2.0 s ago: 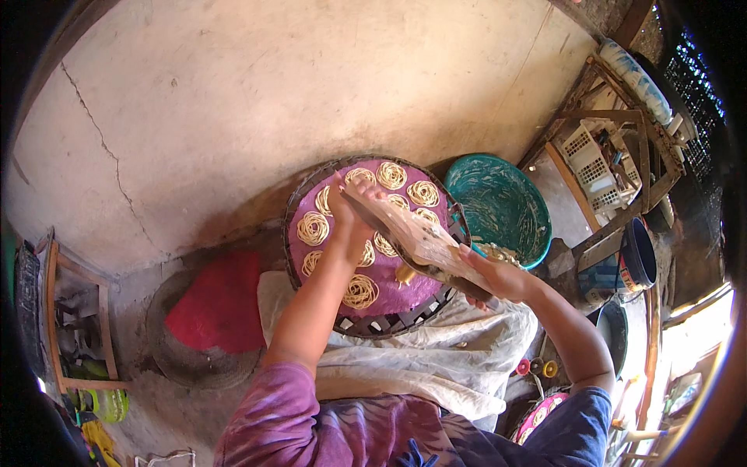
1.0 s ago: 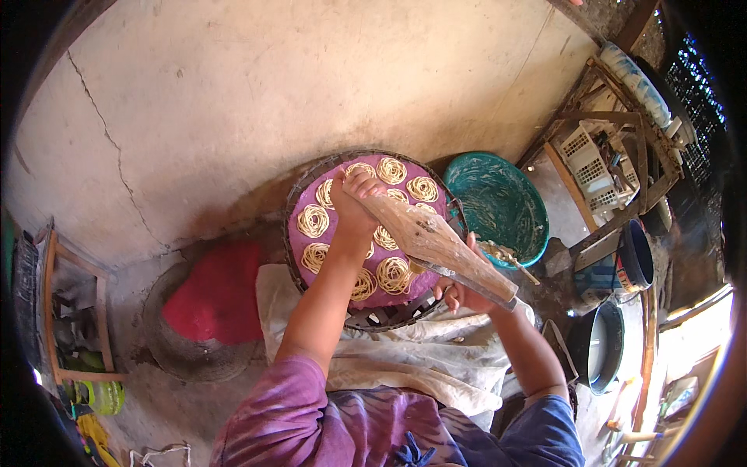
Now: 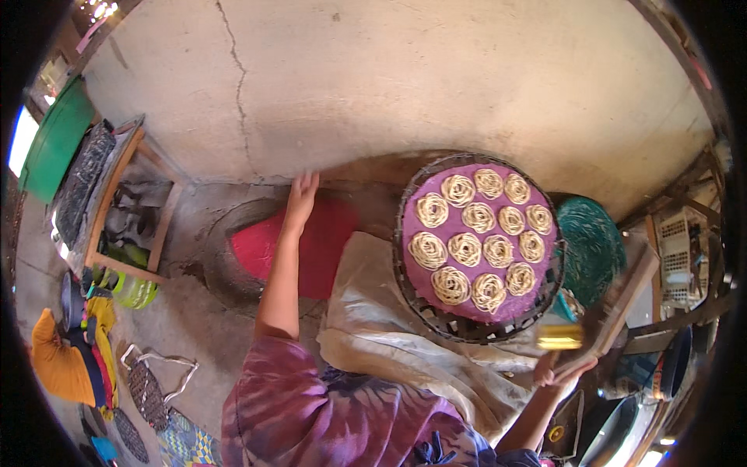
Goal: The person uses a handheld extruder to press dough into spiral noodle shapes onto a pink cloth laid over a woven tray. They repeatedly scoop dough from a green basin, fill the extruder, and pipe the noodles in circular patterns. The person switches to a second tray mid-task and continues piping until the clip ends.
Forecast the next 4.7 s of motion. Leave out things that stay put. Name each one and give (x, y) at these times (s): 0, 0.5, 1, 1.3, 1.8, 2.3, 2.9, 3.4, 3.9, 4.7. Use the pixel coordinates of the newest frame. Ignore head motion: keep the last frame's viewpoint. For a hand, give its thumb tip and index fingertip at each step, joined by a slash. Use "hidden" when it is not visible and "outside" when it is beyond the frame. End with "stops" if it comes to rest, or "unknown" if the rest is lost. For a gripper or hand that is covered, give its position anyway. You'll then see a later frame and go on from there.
light wooden press handle with plunger: (621, 301) (634, 348) (629, 345) (624, 345) (621, 349) (622, 345) (623, 344) (623, 343) (512, 247) (454, 197)
dark press handle with brass barrel: (584, 332) (616, 341) (608, 340) (607, 338) (608, 340) (608, 337) (610, 335) (609, 334) (480, 262) (437, 221)
pink mesh cloth: (301, 248) (299, 245) (305, 209) (575, 218) (562, 207) (492, 236) (500, 209) (489, 243) stops
left hand: (316, 184)/(308, 177) (281, 266)/(267, 265) (292, 155)/(317, 115) (531, 154)/(572, 145) (479, 146)/(476, 109) (427, 224)/(422, 198) (442, 229)/(425, 191) (432, 260)/(426, 223) (428, 88)/(469, 130) (363, 104)/(373, 133)
right hand: (590, 369)/(559, 345) (603, 375)/(594, 340) (598, 376)/(585, 342) (596, 375)/(584, 343) (595, 376)/(586, 344) (597, 374)/(586, 342) (599, 373)/(588, 341) (598, 372)/(585, 341) (542, 289)/(506, 312) (491, 210)/(499, 261)

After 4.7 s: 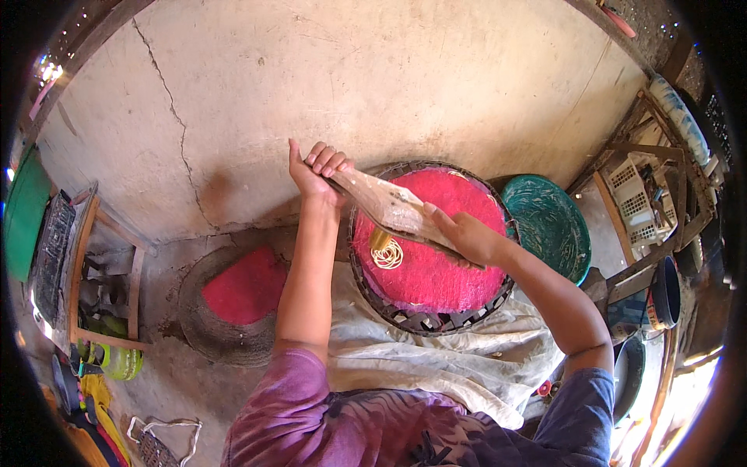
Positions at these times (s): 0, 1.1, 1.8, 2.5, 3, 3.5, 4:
light wooden press handle with plunger: (394, 207) (429, 195) (402, 333) (542, 277) (567, 215) (443, 266) (411, 286)
dark press handle with brass barrel: (384, 231) (418, 218) (443, 243) (466, 267) (473, 191) (419, 127) (437, 147)
dough-covered spatula: (551, 278) (551, 278) (551, 278) (551, 278) (551, 278) (546, 278) (502, 268)
left hand: (296, 139)/(310, 165) (386, 207)/(387, 210) (429, 353)/(450, 325) (472, 302)/(476, 287) (494, 192)/(492, 165) (419, 116)/(436, 141) (436, 140)/(448, 174)
right hand: (431, 209)/(452, 253) (470, 212)/(468, 250) (462, 324)/(463, 293) (514, 282)/(524, 231) (627, 231)/(618, 228) (554, 293)/(554, 294) (548, 284)/(540, 269)

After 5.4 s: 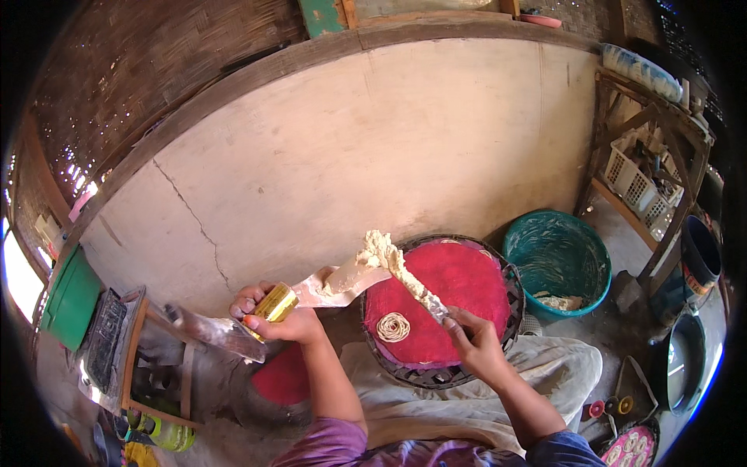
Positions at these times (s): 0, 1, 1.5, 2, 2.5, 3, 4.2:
light wooden press handle with plunger: (341, 283) hidden hidden (363, 269) (322, 298) (316, 296) (352, 270)
dark press handle with brass barrel: (243, 329) (360, 283) (386, 276) (450, 273) (407, 252) (386, 245) (323, 228)
dough-covered spatula: (414, 286) (571, 296) (549, 298) (552, 269) (479, 277) (464, 263) (559, 302)
left hand: (243, 316)/(252, 302) (353, 273)/(342, 251) (381, 291)/(378, 252) (446, 274)/(440, 259) (414, 268)/(405, 245) (394, 253)/(385, 240) (347, 234)/(343, 217)
right hand: (448, 325)/(444, 316) (585, 295)/(587, 295) (560, 305)/(562, 306) (600, 265)/(596, 261) (538, 290)/(528, 270) (527, 284)/(510, 256) (569, 298)/(572, 297)

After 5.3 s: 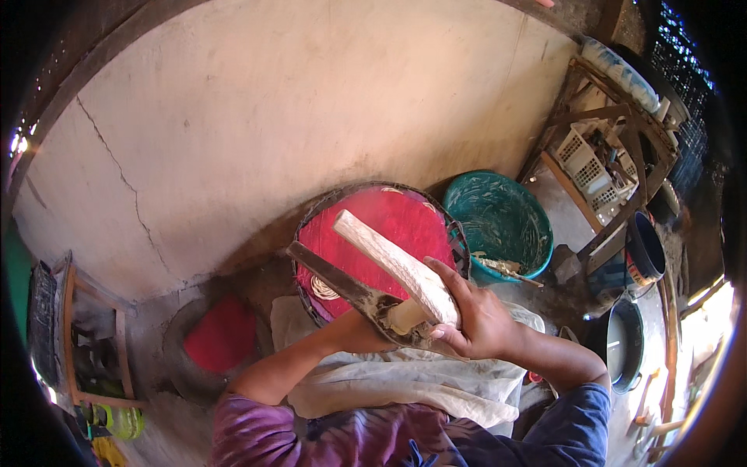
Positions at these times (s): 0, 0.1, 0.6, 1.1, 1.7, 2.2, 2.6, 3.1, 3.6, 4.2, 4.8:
light wooden press handle with plunger: (418, 284) (421, 286) (438, 234) (382, 240) (399, 246) (395, 239) (371, 240) (371, 250) (373, 252) (381, 255) (436, 249)
dark press handle with brass barrel: (388, 315) (388, 318) (393, 278) (366, 271) (389, 276) (387, 269) (354, 270) (347, 275) (346, 275) (355, 275) (415, 272)
left hand: (417, 342)/(431, 309) (411, 351)/(426, 314) (316, 147)/(369, 142) (281, 185)/(295, 188) (301, 191)/(316, 198) (285, 202)/(296, 205) (238, 187)/(248, 194) (231, 187)/(241, 201) (235, 186)/(245, 201) (240, 179)/(259, 185) (334, 183)/(357, 190)
right hand: (437, 332)/(440, 266) (454, 331)/(437, 290) (481, 250)/(429, 309) (418, 252)/(416, 284) (442, 257)/(437, 291) (419, 262)/(386, 284) (387, 278)/(377, 253) (383, 283)/(375, 255) (408, 239)/(375, 240) (447, 250)/(418, 269) (471, 258)/(456, 296)

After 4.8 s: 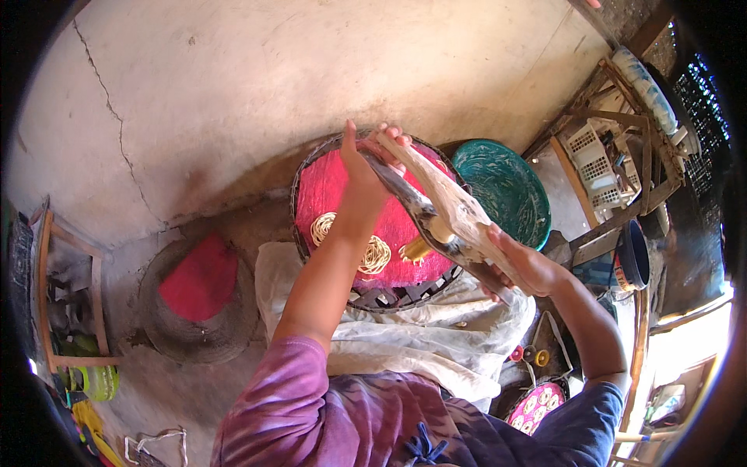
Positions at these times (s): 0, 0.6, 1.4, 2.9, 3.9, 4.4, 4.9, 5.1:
light wooden press handle with plunger: (458, 210) (473, 217) (454, 196) (476, 206) (444, 178) (441, 193) (425, 174) (414, 173)
dark press handle with brass barrel: (432, 231) (452, 238) (427, 213) (459, 228) (432, 200) (428, 212) (418, 203) (407, 202)
left hand: (352, 122)/(377, 133) (374, 129)/(394, 142) (332, 89)/(353, 109) (378, 131)/(395, 142) (338, 106)/(362, 115) (347, 122)/(362, 135) (321, 118)/(333, 133) (296, 91)/(310, 113)
right hand: (495, 226)/(470, 263) (514, 235)/(491, 265) (486, 219)/(450, 233) (495, 214)/(460, 226) (484, 185)/(483, 231) (491, 195)/(470, 236) (432, 220)/(422, 208) (448, 190)/(426, 204)

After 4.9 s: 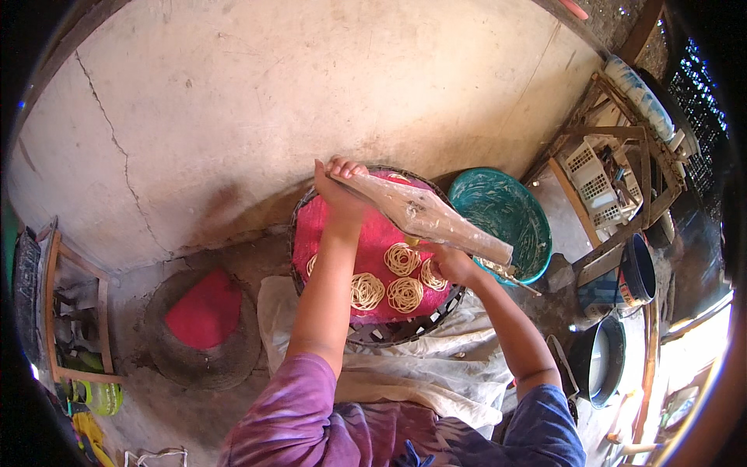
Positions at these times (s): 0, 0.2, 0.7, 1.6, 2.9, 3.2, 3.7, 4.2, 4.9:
light wooden press handle with plunger: (418, 210) (404, 210) (381, 214) (393, 216) (281, 376) (353, 358) (403, 356) (511, 282) (374, 166)
dark press handle with brass barrel: (412, 238) (400, 238) (366, 238) (383, 240) (265, 343) (335, 360) (415, 370) (414, 274) (305, 109)
pink mesh cloth: (376, 248) (376, 248) (376, 248) (376, 248) (377, 253) (391, 242) stops
left hand: (316, 158)/(327, 173) (289, 134)/(303, 155) (279, 154)/(296, 164) (293, 162)/(297, 177) (109, 296)/(164, 361) (233, 295)/(285, 298) (422, 351)/(426, 340) (406, 299)/(411, 283) (347, 130)/(339, 102)
right hand: (426, 254)/(418, 243) (439, 226)/(419, 239) (414, 216)/(426, 257) (433, 203)/(390, 239) (435, 324)/(421, 313) (379, 382)/(373, 360) (437, 308)/(409, 270) (509, 196)/(510, 172) (499, 262)/(506, 258)

